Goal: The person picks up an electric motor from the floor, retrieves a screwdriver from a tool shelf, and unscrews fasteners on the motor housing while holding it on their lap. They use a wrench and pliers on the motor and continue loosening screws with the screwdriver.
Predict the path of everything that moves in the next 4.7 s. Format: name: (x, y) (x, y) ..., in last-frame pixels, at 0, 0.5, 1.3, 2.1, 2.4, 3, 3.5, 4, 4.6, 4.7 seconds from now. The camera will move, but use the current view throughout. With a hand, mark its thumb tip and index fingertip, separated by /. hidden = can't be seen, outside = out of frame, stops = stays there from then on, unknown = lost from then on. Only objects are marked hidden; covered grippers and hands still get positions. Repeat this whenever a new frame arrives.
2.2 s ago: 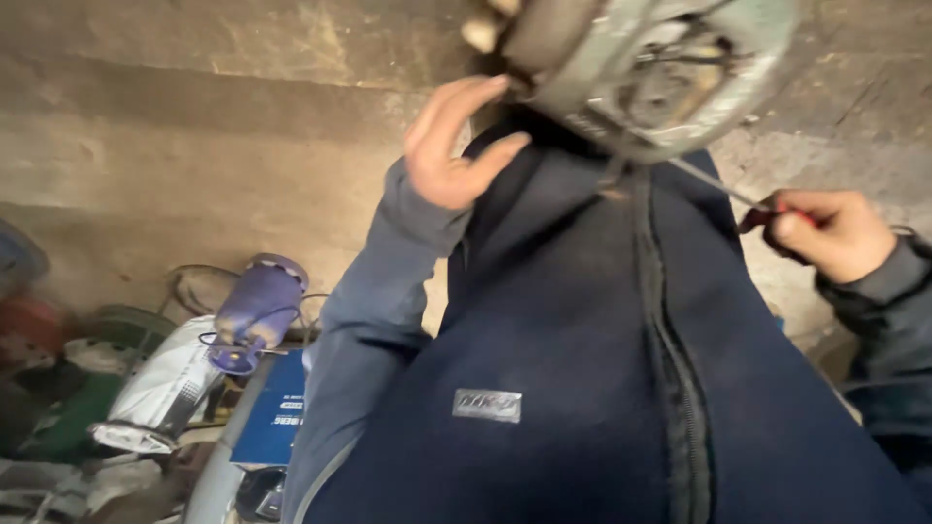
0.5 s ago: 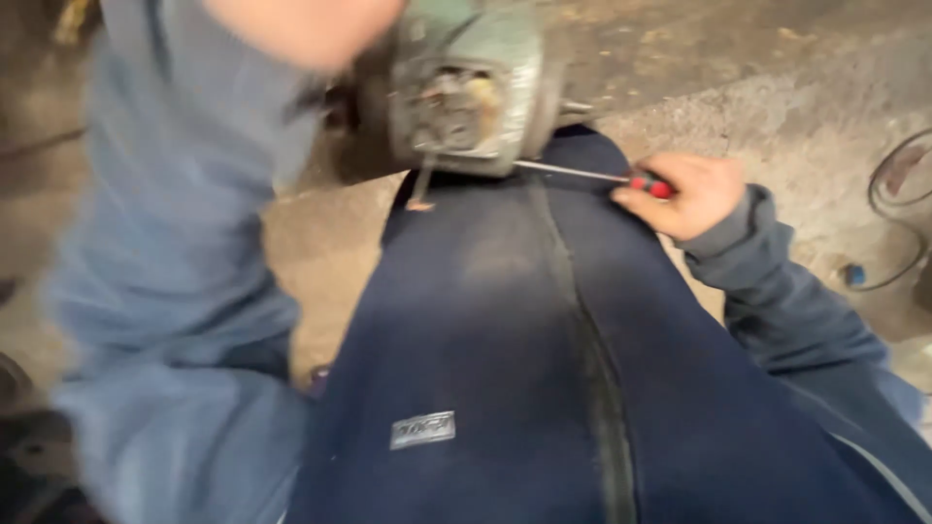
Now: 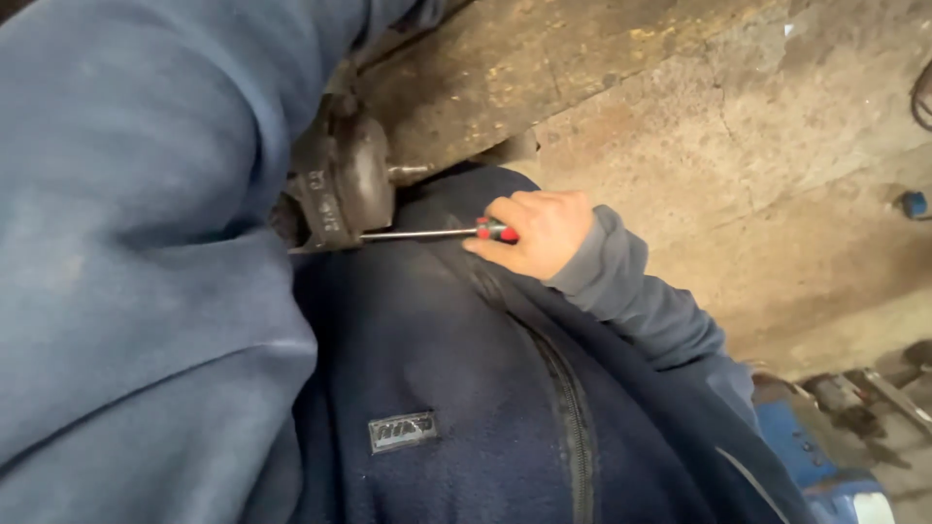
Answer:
red-handled screwdriver: (475, 231) (539, 185) (646, 132) (613, 146) (615, 121) (597, 124) (613, 125) (630, 118) (654, 96) (660, 116)
silver wrench: hidden hidden (303, 156) (331, 157) (338, 153) (311, 152) (310, 150) (331, 142) (367, 137) (372, 140)
right hand: (472, 244)/(497, 224) (530, 204)/(555, 182) (637, 140)/(652, 135) (620, 157)/(617, 146) (626, 136)/(618, 121) (630, 129)/(634, 90) (642, 157)/(636, 112) (703, 140)/(660, 107) (734, 77)/(678, 91) (712, 101)/(671, 113)

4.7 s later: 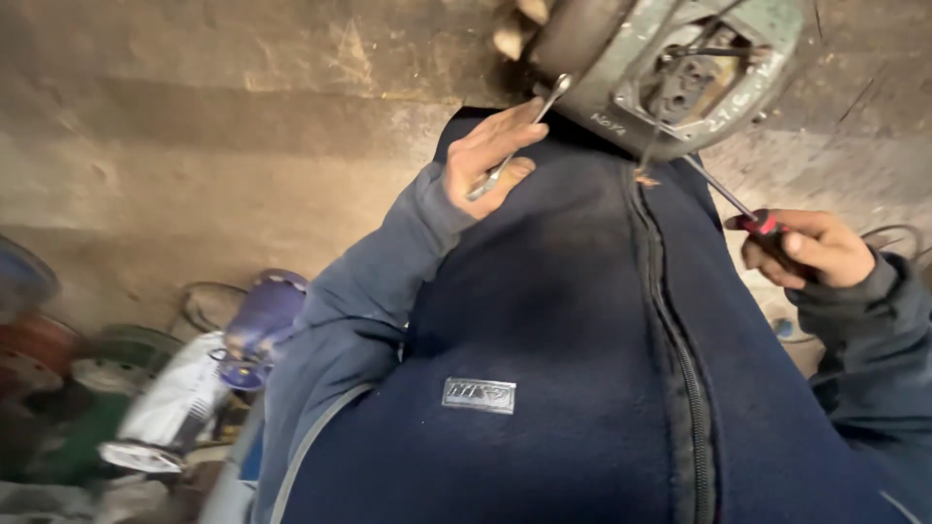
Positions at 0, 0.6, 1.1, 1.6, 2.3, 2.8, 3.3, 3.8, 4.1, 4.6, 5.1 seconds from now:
red-handled screwdriver: (753, 218) (805, 187) (770, 193) (760, 209) (700, 175) (699, 166) (689, 167) (680, 166) (682, 171) (682, 176) (685, 178)
silver wrench: (520, 137) (530, 133) (529, 126) (529, 127) (424, 65) (382, 65) (388, 72) (383, 74) (394, 83) (399, 84) (404, 84)
left hand: (527, 163)/(537, 126) (543, 162)/(551, 121) (539, 157)/(548, 117) (536, 153)/(548, 118) (427, 90)/(423, 26) (380, 54)/outside (393, 58)/outside (391, 60)/outside (402, 67)/outside (410, 68)/outside (415, 69)/(412, 5)
right hand: (813, 224)/(759, 218) (891, 192)/(818, 192) (766, 216)/(781, 194) (805, 228)/(758, 220) (735, 207)/(704, 186) (723, 198)/(703, 169) (714, 196)/(691, 170) (707, 199)/(688, 167) (707, 201)/(688, 170) (706, 206)/(686, 177) (707, 211)/(693, 181)

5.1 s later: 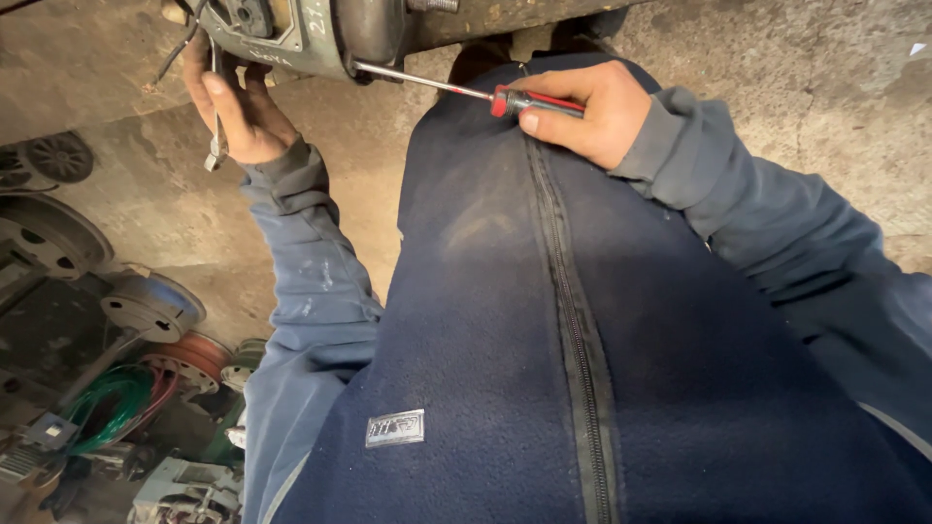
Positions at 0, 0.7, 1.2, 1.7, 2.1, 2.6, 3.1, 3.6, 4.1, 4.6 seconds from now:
red-handled screwdriver: (489, 98) (505, 91) (501, 83) (511, 76) (490, 64) (507, 60) (523, 59) (519, 66) (462, 68) (519, 81)
silver wrench: (217, 106) (223, 101) (232, 106) (234, 101) (222, 84) (232, 83) (232, 82) (240, 90) (246, 87) (247, 87)
left hand: (209, 91)/(195, 36) (219, 80)/(202, 29) (229, 88)/(218, 44) (239, 80)/(230, 31) (233, 66)/(223, 18) (246, 63)/(243, 15) (251, 64)/(245, 17) (255, 70)/(249, 26) (263, 69)/(257, 25) (264, 69)/(260, 25)
right hand: (526, 125)/(509, 96) (546, 123)/(539, 71) (508, 106)/(518, 68) (500, 102)/(515, 69) (485, 78)/(488, 63) (478, 71)/(488, 53) (467, 69)/(491, 63) (461, 75)/(487, 59) (463, 86)/(473, 69) (448, 86)/(458, 62)

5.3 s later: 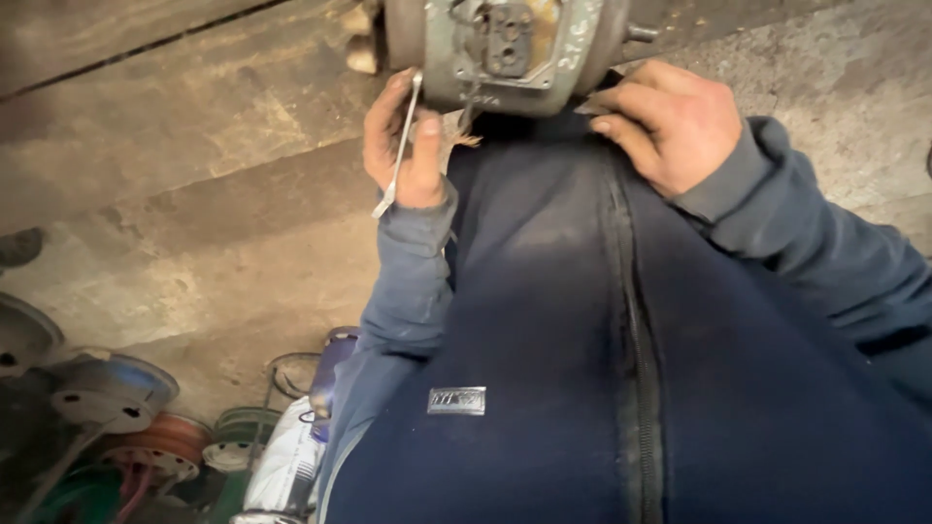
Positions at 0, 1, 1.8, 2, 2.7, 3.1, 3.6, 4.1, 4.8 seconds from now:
red-handled screwdriver: (593, 111) (615, 106) (647, 141) (658, 145) (666, 150) (668, 147) (668, 144) (655, 154) (715, 104)
silver wrench: (402, 143) (328, 162) hidden hidden hidden hidden hidden hidden (173, 52)
left hand: (430, 121)/(400, 85) (393, 113)/(374, 88) (258, 64)/(235, 75) (395, 93)/(378, 63) (448, 96)/(456, 63) (442, 102)/(440, 70) (439, 106)/(441, 83) (430, 116)/(418, 98) (451, 123)/(451, 114)
right hand: (595, 128)/(600, 108) (607, 119)/(601, 93) (653, 127)/(641, 94) (676, 124)/(672, 93) (684, 134)/(678, 75) (681, 133)/(673, 81) (676, 128)/(665, 81) (650, 118)/(665, 95) (630, 119)/(640, 106)

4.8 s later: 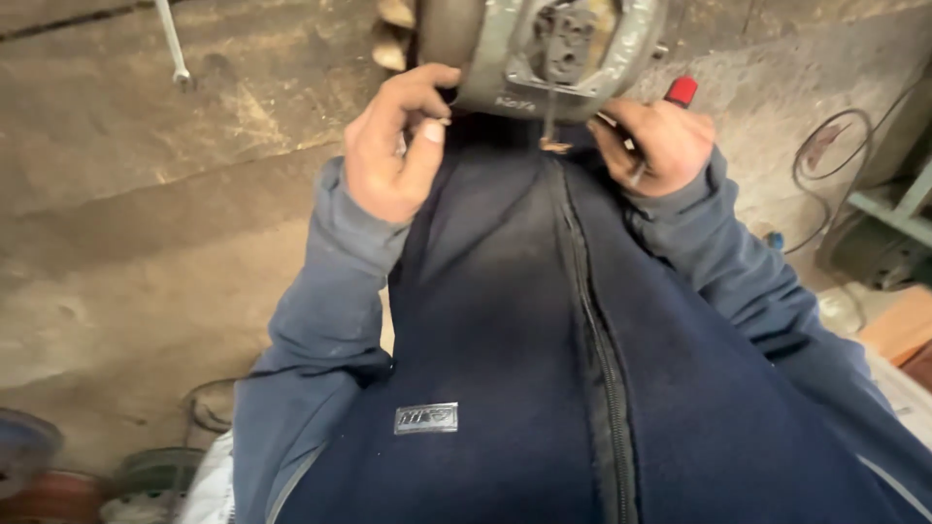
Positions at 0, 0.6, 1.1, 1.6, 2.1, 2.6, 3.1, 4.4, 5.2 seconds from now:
red-handled screwdriver: (671, 111) (687, 76) (757, 109) (740, 116) (721, 112) (732, 85) (736, 76) (698, 158) (654, 54)
long thin bolt: (609, 121) (570, 102) (630, 93) (651, 134) (636, 124) (633, 127) (629, 137) hidden outside
small metal nut: (443, 121) (503, 250) (554, 243) (535, 144) (543, 141) (546, 140) (552, 147) hidden hidden
left hand: (435, 121)/(434, 113) (485, 245)/(494, 239) (541, 255)/(551, 237) (539, 162)/(536, 146) (538, 153)/(533, 132) (542, 154)/(535, 131) (547, 159)/(542, 142) (717, 223)/(742, 193) (563, 129)/(556, 68)
right hand: (595, 123)/(607, 111) (626, 113)/(640, 105) (682, 101)/(702, 83) (734, 127)/(771, 99) (719, 115)/(754, 95) (702, 130)/(727, 97) (706, 110)/(707, 122) (670, 188)/(667, 169) outside

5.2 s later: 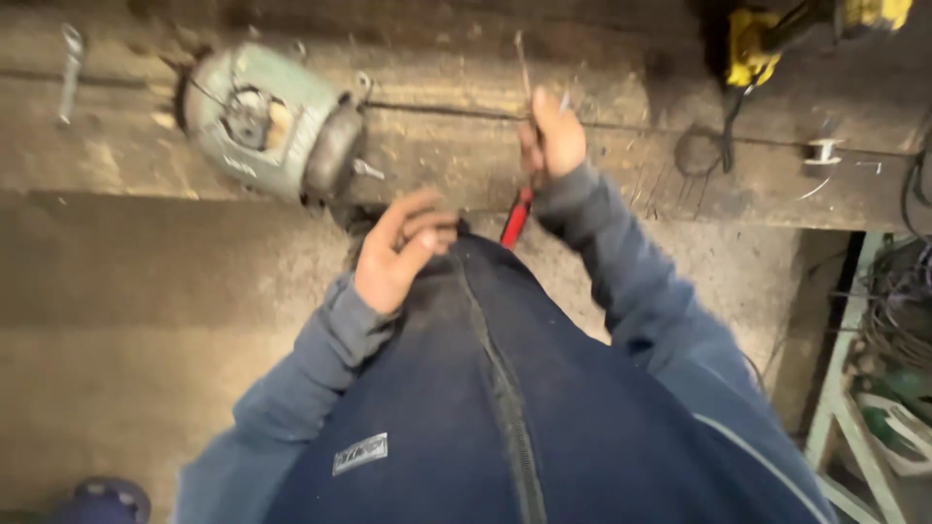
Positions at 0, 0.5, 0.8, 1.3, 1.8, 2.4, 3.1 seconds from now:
green electric motor: (271, 122) (271, 122) (167, 105) (126, 60) (128, 29) outside outside
red-handled screwdriver: (524, 201) (505, 162) (470, 168) (411, 178) (405, 159) hidden hidden
left hand: (432, 239)/(432, 198) (295, 270)/(294, 250) (234, 180)/(182, 120) (231, 198)/(180, 88) (214, 174)/(161, 76) (192, 32)/outside (197, 30)/outside
right hand: (543, 92)/(534, 118) (476, 65)/(463, 68) (385, 197)/(401, 145) (327, 210)/(361, 167) (325, 195)/(367, 166) (346, 90)/(365, 100) (347, 60)/(372, 100)

